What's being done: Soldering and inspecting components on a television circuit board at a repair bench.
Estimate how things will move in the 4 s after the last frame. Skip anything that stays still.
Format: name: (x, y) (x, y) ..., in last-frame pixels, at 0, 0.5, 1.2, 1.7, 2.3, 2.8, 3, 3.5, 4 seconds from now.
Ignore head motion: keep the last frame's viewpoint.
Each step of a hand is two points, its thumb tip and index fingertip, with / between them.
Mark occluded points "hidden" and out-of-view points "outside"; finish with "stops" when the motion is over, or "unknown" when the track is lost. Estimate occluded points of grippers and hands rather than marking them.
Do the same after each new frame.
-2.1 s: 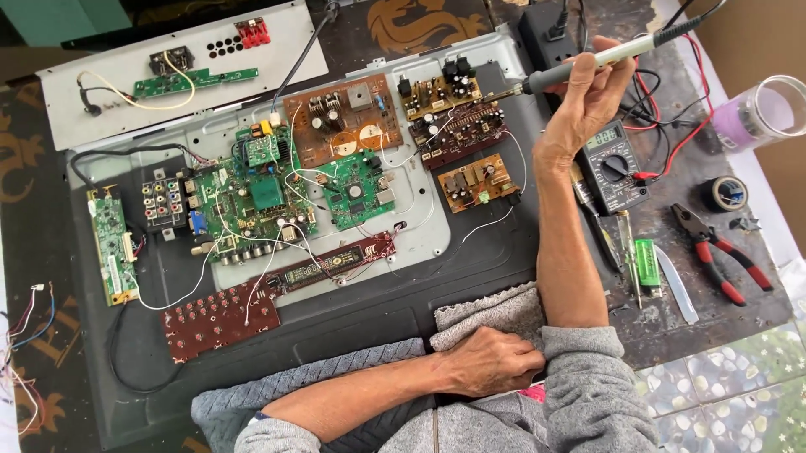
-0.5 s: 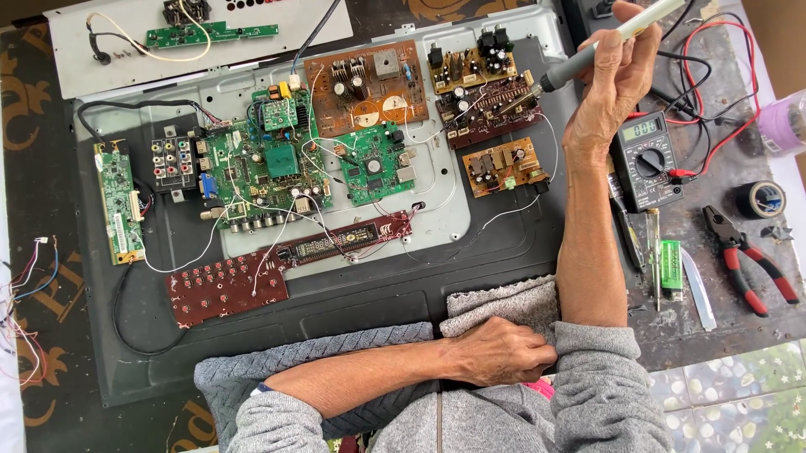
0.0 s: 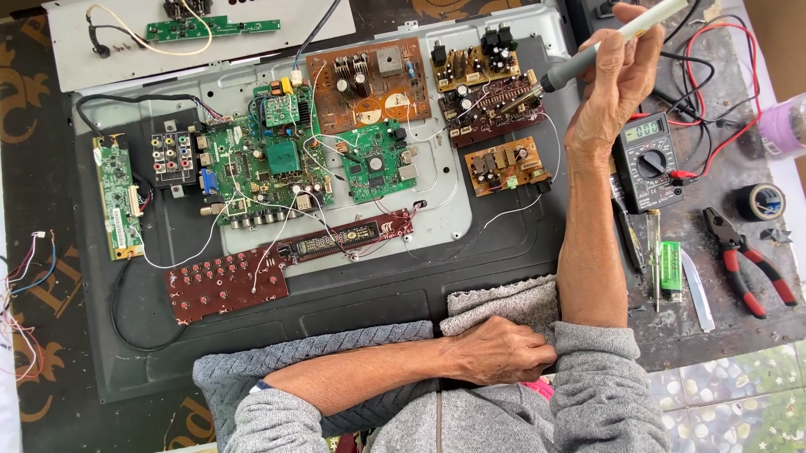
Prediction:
soldering iron with grey and white handle: (601, 50) (617, 53) (632, 52) (654, 57) (643, 53) (643, 51) (654, 56) stops
right hand: (620, 36)/(619, 18) (641, 39)/(644, 17) (651, 43)/(657, 22) (674, 49)/(686, 21) (662, 48)/(688, 23) (667, 45)/(676, 22) (685, 48)/(702, 25) (682, 47)/(693, 27) (681, 49)/(691, 27)

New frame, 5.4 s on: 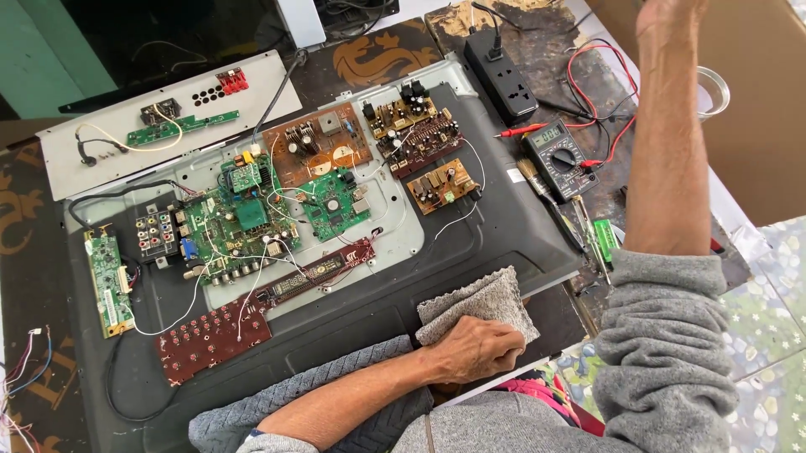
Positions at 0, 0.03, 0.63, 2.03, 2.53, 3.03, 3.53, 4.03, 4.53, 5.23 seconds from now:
soldering iron with grey and white handle: hidden hidden (557, 68) (556, 68) (551, 65) (544, 60) (549, 50) (550, 49) (543, 58) (558, 63)
left hand: (505, 343)/(507, 354) (504, 343)/(507, 353) (511, 346)/(512, 352) (508, 343)/(508, 352) (510, 348)/(512, 355) (512, 350)/(509, 354) (511, 345)/(510, 351) (513, 350)/(515, 356) (512, 348)/(516, 352) (518, 355)/(523, 361)
right hand: outside outside (559, 63)/(559, 57) (554, 64)/(548, 69) (556, 62)/(550, 64) (547, 49)/(556, 63) (541, 65)/(552, 59) (564, 69)/(552, 38) (551, 68)/(539, 53) (570, 78)/(566, 69)

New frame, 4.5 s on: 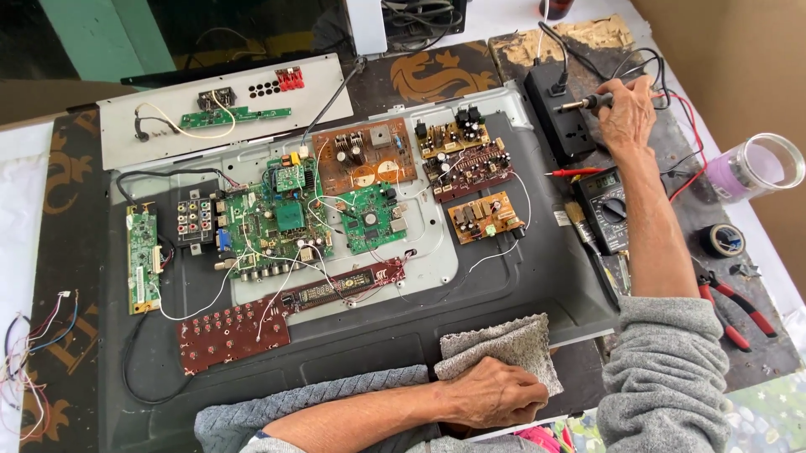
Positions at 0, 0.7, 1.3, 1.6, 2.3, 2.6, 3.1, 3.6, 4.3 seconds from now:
soldering iron with grey and white handle: (607, 99) (627, 111) (597, 114) stops
metal tweezers: (625, 271) (625, 271) (625, 271) (659, 312) (681, 328) (626, 321) (629, 321) stops
left hand: (527, 394)/(531, 400) (532, 401)/(537, 409) (532, 400)/(536, 412) (537, 404)/(535, 410) (533, 400)/(535, 410) (528, 400)/(533, 411) (528, 400)/(529, 412) (551, 429)/(535, 410) (551, 427)/(533, 411)
right hand: (611, 109)/(601, 92) (633, 125)/(631, 115) (634, 282)/(646, 278) (624, 274)/(639, 272) (684, 340)/(696, 345) (646, 341)/(644, 340) (640, 335)/(646, 332) (543, 205)/(544, 198) (675, 285)/(673, 286)

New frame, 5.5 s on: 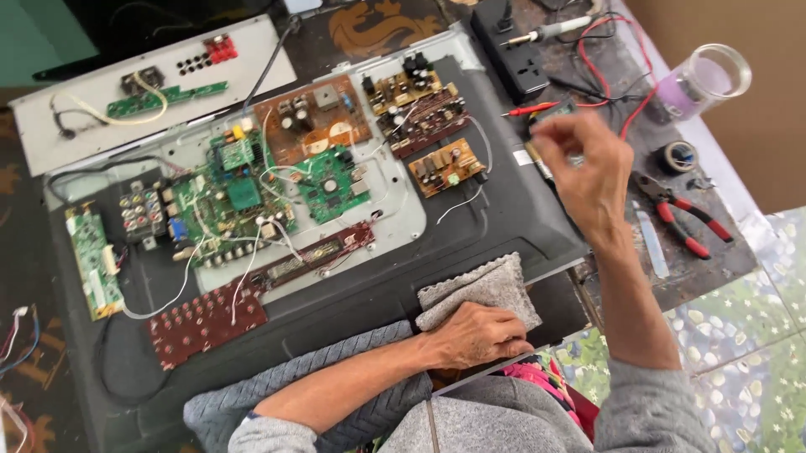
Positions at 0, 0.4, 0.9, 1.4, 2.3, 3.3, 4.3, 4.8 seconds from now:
left hand: (535, 345)/(519, 339) (514, 334)/(500, 327) (505, 324)/(494, 324) (509, 319)/(497, 324) stops
right hand: (537, 123)/(539, 115) (518, 1)/(523, 2) (508, 2)/outside (506, 5)/(500, 6) (501, 8)/outside (404, 53)/(389, 56) (478, 17)/(455, 19) (501, 14)/(477, 5)

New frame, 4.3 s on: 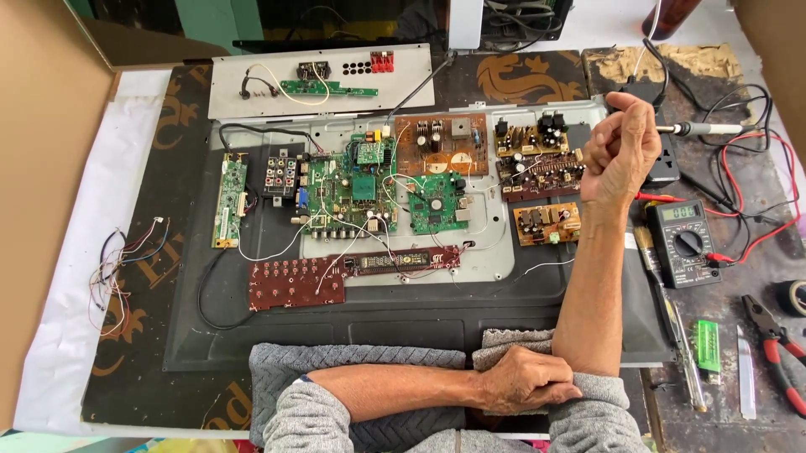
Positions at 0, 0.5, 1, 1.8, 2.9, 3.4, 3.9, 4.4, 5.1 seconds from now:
right hand: (639, 110)/(613, 105) (660, 112)/(635, 97) (652, 110)/(624, 97) (601, 110)/(591, 114) (610, 108)/(595, 111) (607, 108)/(594, 112) (605, 108)/(592, 112) (573, 113)/(573, 118) (570, 115)/(565, 119)

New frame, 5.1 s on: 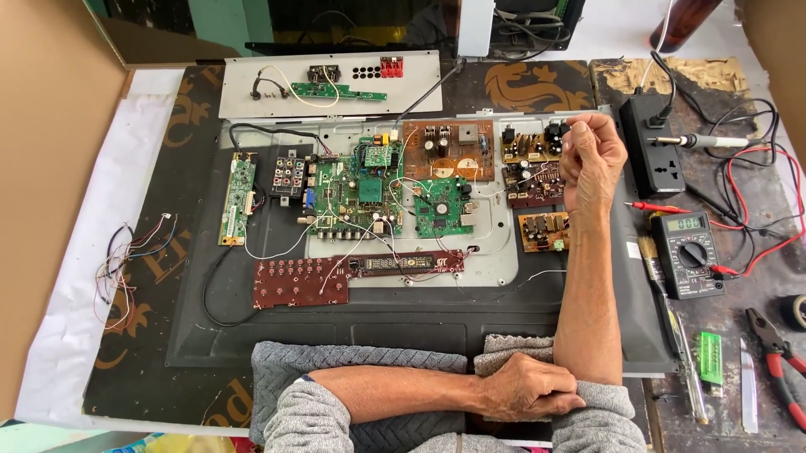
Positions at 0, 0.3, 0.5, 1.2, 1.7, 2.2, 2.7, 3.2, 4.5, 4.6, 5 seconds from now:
right hand: (577, 123)/(572, 127) (576, 123)/(572, 128) (576, 124)/(570, 129) (571, 126)/(566, 129) (574, 125)/(569, 128) (580, 127)/(581, 135) (586, 129)/(587, 144) (546, 142)/(549, 148) (534, 163)/(541, 163) (535, 165)/(541, 164) (545, 158)/(547, 159)

